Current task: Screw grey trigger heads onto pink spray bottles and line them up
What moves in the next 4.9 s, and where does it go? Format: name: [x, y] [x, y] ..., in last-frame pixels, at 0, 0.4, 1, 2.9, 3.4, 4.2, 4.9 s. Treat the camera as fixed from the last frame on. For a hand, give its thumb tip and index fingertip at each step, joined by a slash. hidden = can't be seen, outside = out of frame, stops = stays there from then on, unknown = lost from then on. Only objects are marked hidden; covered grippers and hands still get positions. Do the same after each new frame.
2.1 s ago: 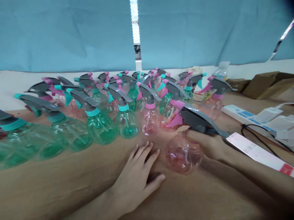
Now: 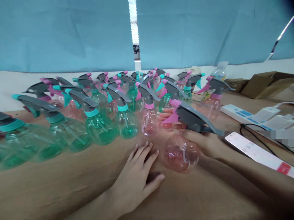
pink spray bottle with grey trigger head: [183, 141] [184, 140] [187, 141] [183, 144] [182, 144] [207, 121] [191, 106]
right hand: [179, 133]/[183, 136] [179, 133]/[182, 137] [181, 131]/[185, 135] [169, 144]/[166, 123] [183, 151]/[182, 127] [208, 125]/[209, 116] [192, 105]/[193, 100]

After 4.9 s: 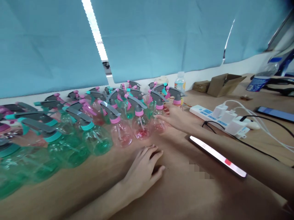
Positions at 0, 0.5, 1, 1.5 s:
pink spray bottle with grey trigger head: [175, 105] [175, 105] [178, 111] [176, 144]
left hand: [162, 168]/[164, 154] [165, 166]/[168, 152] [165, 169]/[169, 156] [165, 173]/[155, 147]
right hand: [157, 115]/[160, 110] [181, 110]/[185, 109] [175, 104]/[177, 105] [174, 136]/[172, 130]

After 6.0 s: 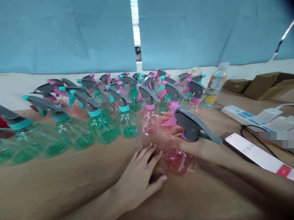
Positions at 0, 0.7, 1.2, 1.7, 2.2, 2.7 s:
right hand: [173, 137]/[174, 138] [173, 137]/[173, 137] [173, 137]/[173, 139] [180, 140]/[179, 138] [174, 138]/[172, 139] [173, 137]/[172, 139]

